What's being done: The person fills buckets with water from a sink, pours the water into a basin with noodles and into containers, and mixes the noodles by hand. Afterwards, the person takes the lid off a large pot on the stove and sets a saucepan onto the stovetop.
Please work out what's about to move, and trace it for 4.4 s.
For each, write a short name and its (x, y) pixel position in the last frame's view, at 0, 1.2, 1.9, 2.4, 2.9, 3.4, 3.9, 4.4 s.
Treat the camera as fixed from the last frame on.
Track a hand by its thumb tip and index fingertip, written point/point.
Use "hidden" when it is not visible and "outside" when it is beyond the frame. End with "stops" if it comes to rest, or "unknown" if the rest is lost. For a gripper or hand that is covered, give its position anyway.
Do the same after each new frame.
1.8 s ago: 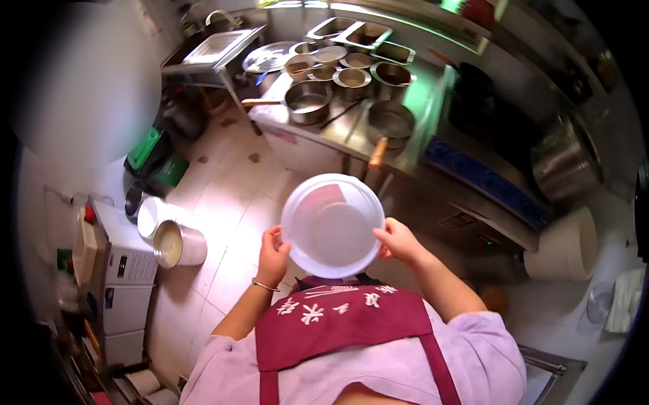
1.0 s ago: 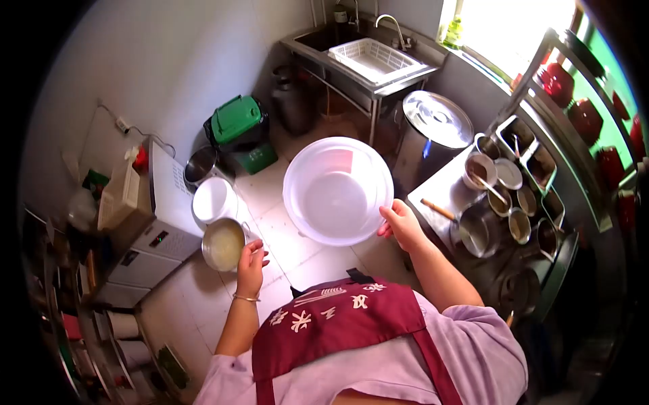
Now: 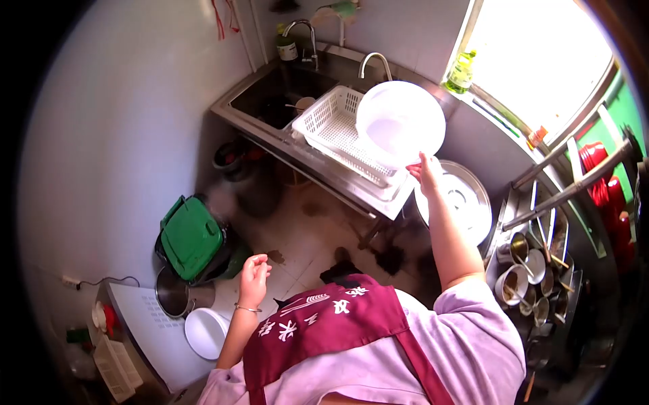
white plastic basin: (400, 124) (358, 115) stops
left hand: (264, 265)/(266, 258) (282, 157)/(283, 156) (284, 155)/(285, 153) (298, 214)/(303, 214) (338, 284)/(339, 286) outside/(488, 399) (522, 370)/(529, 356) (519, 350)/(519, 344)
right hand: (421, 152)/(419, 156) (405, 90)/(405, 88) (407, 111)/(410, 105) (368, 256)/(369, 254) (366, 378)/(365, 374) outside outside outside

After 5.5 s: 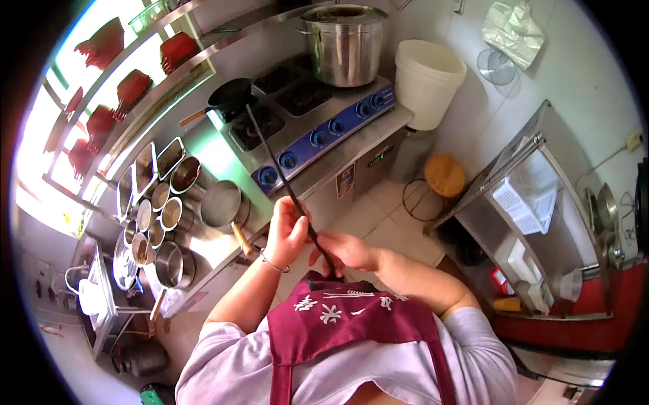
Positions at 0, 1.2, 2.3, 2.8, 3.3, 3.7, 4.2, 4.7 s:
long black chopstick: (287, 186) (329, 4) outside (346, 4) (345, 3) (338, 2) (318, 5) (312, 11)
long black chopstick: (289, 186) (388, 7) (388, 6) (397, 10) (391, 8) (384, 9) stops
large steel pot lid with center hole: (344, 14) outside outside outside outside outside (363, 2) (360, 3)
left hand: (302, 217)/(298, 202) (320, 9)/(319, 9) (328, 9)/(325, 11) (339, 12)/(334, 14) (337, 9)/(333, 12) (332, 6)/(330, 6) (304, 16)/(304, 14) (296, 28)/(295, 26)
right hand: (321, 239)/(310, 244) (400, 13)/(391, 9) (395, 13)/(391, 7) (406, 16)/(402, 12) (400, 12)/(395, 9) (391, 12)/(385, 9) stops

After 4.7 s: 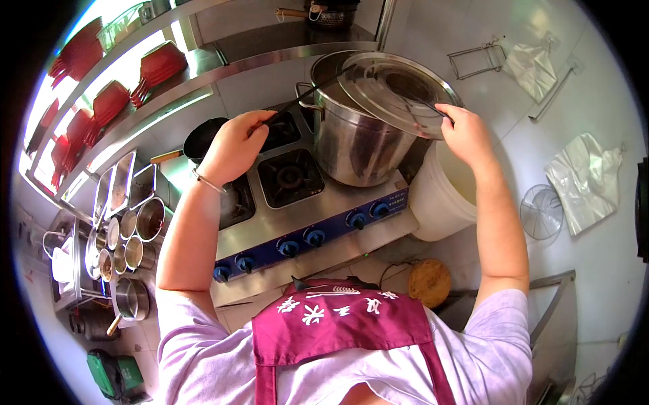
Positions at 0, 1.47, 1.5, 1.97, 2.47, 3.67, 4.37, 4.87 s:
long black chopstick: (298, 99) (276, 148) (278, 149) (279, 158) (262, 168) hidden (394, 251) (414, 276)
long black chopstick: (433, 108) (279, 149) (281, 150) (282, 159) (264, 168) hidden (396, 253) (415, 277)
large steel pot lid with center hole: (401, 92) (411, 95) (411, 95) (412, 95) (407, 112) hidden (572, 334) (559, 332)
left hand: (263, 129)/(270, 116) (281, 183)/(293, 191) (282, 184)/(294, 192) (279, 197)/(290, 207) (265, 205)/(276, 214) unknown
right hand: (448, 118)/(440, 107) (466, 147)/(468, 144) (464, 147)/(465, 143) (461, 134)/(458, 130) (466, 161)/(471, 162) unknown

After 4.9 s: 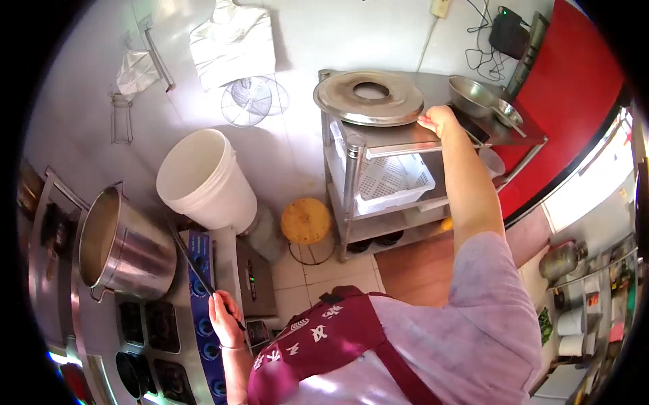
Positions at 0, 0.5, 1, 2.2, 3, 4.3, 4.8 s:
long black chopstick: (201, 277) (215, 265) (239, 236) (200, 312) (179, 328) outside outside
long black chopstick: (203, 276) (217, 264) (242, 236) (203, 312) (180, 327) outside outside
left hand: (214, 293)/(227, 296) (230, 285)/(241, 288) (251, 260)/(263, 265) (216, 347)/(210, 336) (184, 358)/(185, 350) outside outside
right hand: (425, 111)/(423, 110) (464, 132)/(478, 117) (466, 135)/(477, 120) (255, 298)/(251, 293) (201, 305)/(203, 305) outside outside

